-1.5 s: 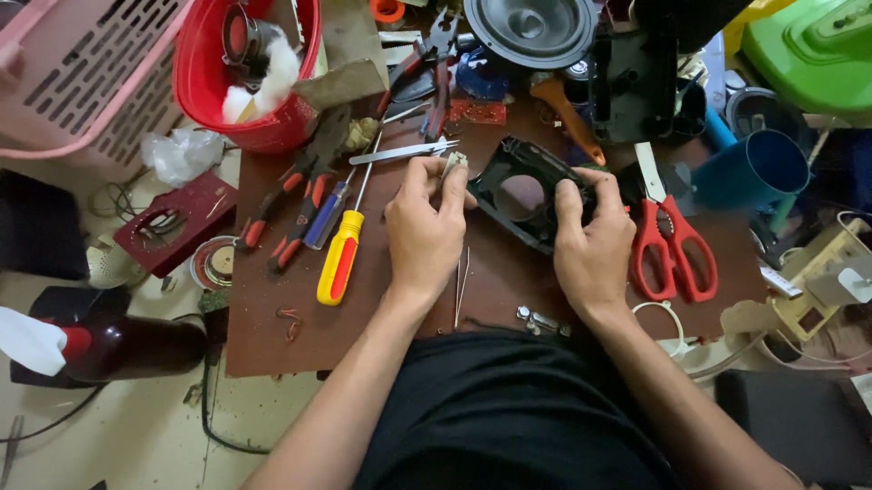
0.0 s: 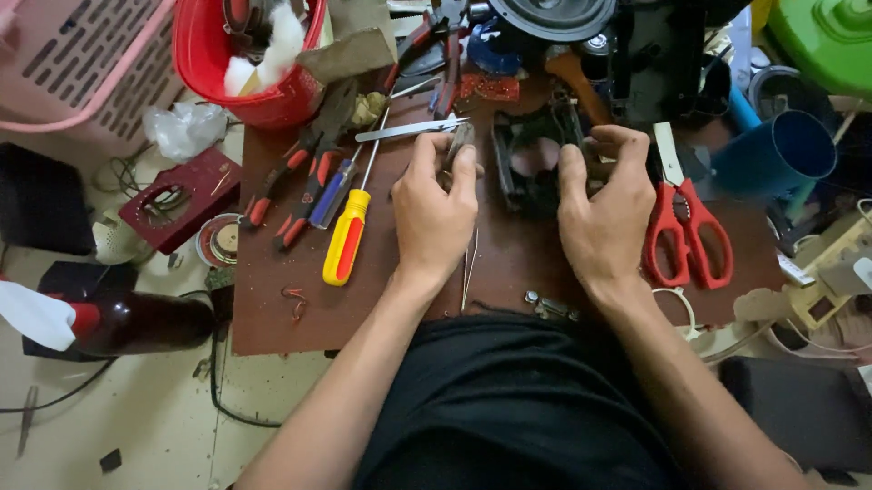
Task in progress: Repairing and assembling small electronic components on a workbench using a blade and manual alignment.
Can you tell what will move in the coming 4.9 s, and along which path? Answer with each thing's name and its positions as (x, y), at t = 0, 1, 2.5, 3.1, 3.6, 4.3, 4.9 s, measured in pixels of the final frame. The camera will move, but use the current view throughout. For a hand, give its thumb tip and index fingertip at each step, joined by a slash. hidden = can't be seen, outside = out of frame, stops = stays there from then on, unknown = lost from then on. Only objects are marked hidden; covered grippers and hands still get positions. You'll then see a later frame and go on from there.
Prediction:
black plastic speaker housing: (540, 159) (541, 159) (556, 170) (555, 168) (562, 162) (555, 155) (546, 179)
left hand: (464, 149)/(462, 149) (462, 159)/(465, 144) (251, 77)/(254, 76) (350, 98)/(349, 94) (527, 184)/(517, 183) (522, 194)/(523, 191) (504, 149)/(514, 137)
right hand: (571, 148)/(600, 129) (600, 164)/(616, 134) (576, 178)/(583, 163) (570, 178)/(577, 163) (537, 204)/(535, 189) (537, 194)/(542, 198) (520, 209)/(565, 185)

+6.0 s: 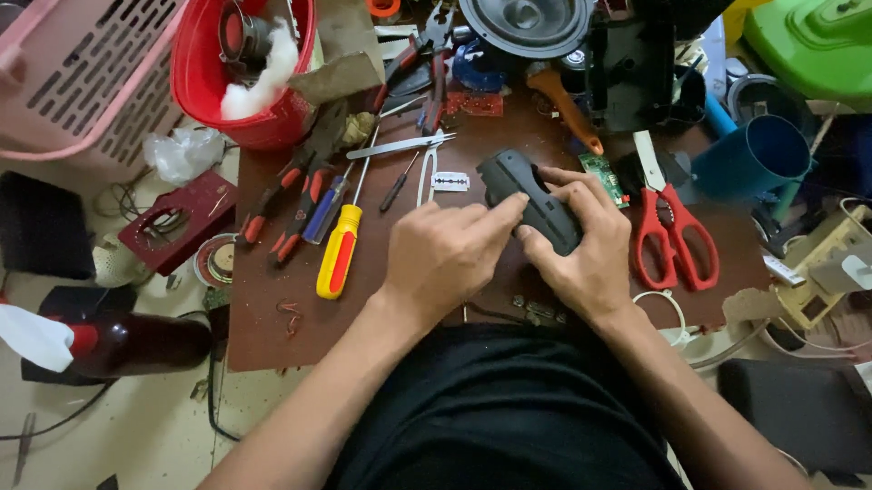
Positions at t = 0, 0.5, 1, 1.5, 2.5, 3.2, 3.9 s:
black plastic speaker housing: (531, 200) (533, 200) (534, 199) (532, 199) (538, 195) (544, 190) (546, 190)
left hand: (507, 219)/(528, 197) (493, 215)/(523, 192) (494, 205)/(519, 181) (484, 202)/(511, 178) (504, 211)/(527, 188) (503, 192)/(523, 170) (488, 170)/(503, 152)
right hand: (517, 229)/(543, 209) (521, 228)/(544, 211) (523, 225)/(545, 210) (516, 229)/(541, 209) (529, 220)/(547, 209) (541, 210)/(553, 206) (545, 210)/(554, 206)

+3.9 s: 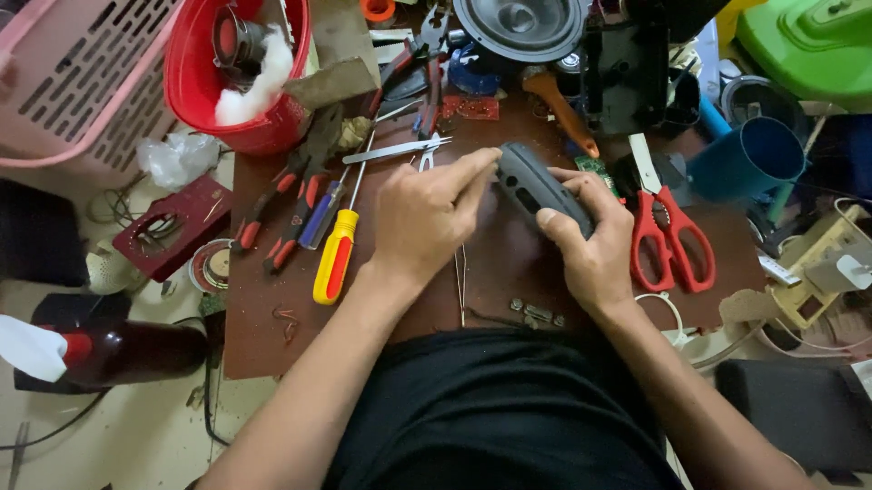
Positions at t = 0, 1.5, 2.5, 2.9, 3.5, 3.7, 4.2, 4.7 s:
black plastic speaker housing: (544, 192) (532, 198) (529, 199) (529, 194) (522, 187) (516, 192) (523, 184) (522, 184)
small stained cleaning wad: hidden hidden hidden (512, 183) (517, 188) (519, 189) (514, 178) (543, 213)
left hand: (486, 173)/(501, 155) (492, 168)/(498, 160) (490, 172)/(493, 165) (514, 206)/(525, 189) (488, 165)/(492, 151) (531, 212)/(535, 199) (519, 202)/(529, 184) (537, 236)/(556, 219)
right hand: (543, 213)/(552, 208) (515, 223)/(537, 206) (512, 225)/(534, 206) (518, 218)/(533, 202) (487, 250)/(530, 194) (514, 220)/(532, 192) (516, 208)/(533, 187) (520, 206)/(532, 186)

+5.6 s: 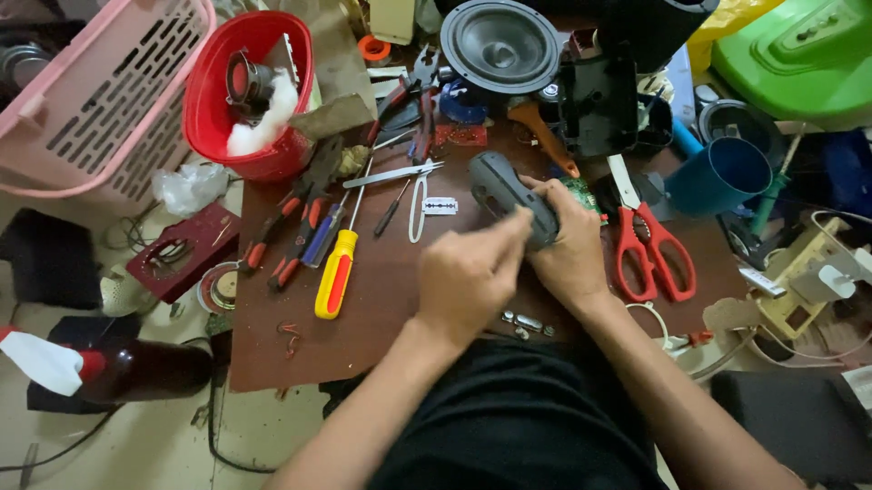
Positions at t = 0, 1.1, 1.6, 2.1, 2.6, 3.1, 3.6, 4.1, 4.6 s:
small stained cleaning wad: (523, 211) (501, 193) (499, 188) (498, 184) (486, 179) (527, 209) (537, 216) hidden hidden
left hand: (525, 235)/(538, 217) (506, 214)/(513, 198) (500, 214)/(512, 198) (503, 212)/(510, 195) (484, 192)/(489, 179) (515, 231)/(536, 208) (529, 241)/(545, 223) (517, 217)/(533, 205) (503, 207)/(518, 194)

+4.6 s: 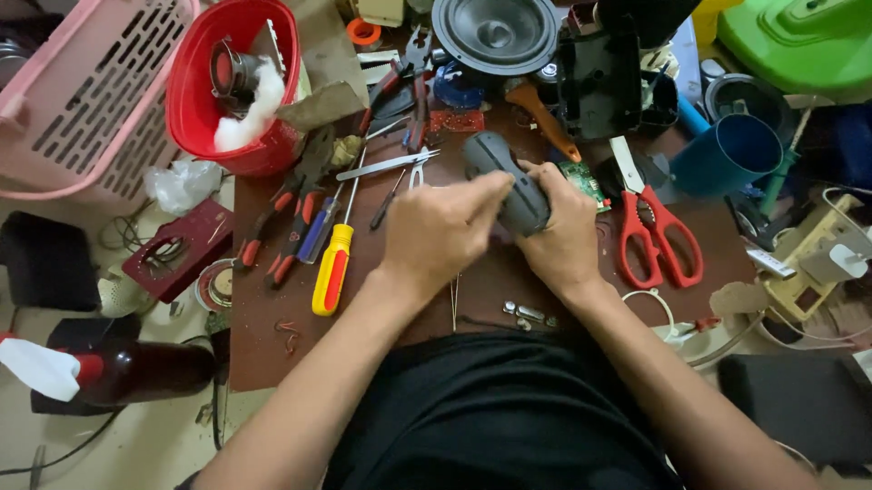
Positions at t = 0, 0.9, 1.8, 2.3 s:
black plastic speaker housing: (507, 182) (496, 183) (492, 185) (493, 199)
left hand: (501, 196)/(516, 182) (470, 174)/(484, 167) (460, 162)/(463, 155) (458, 194)/(462, 176)
right hand: (507, 207)/(520, 184) (490, 210)/(510, 184) (495, 209)/(507, 186) (526, 243)/(500, 186)

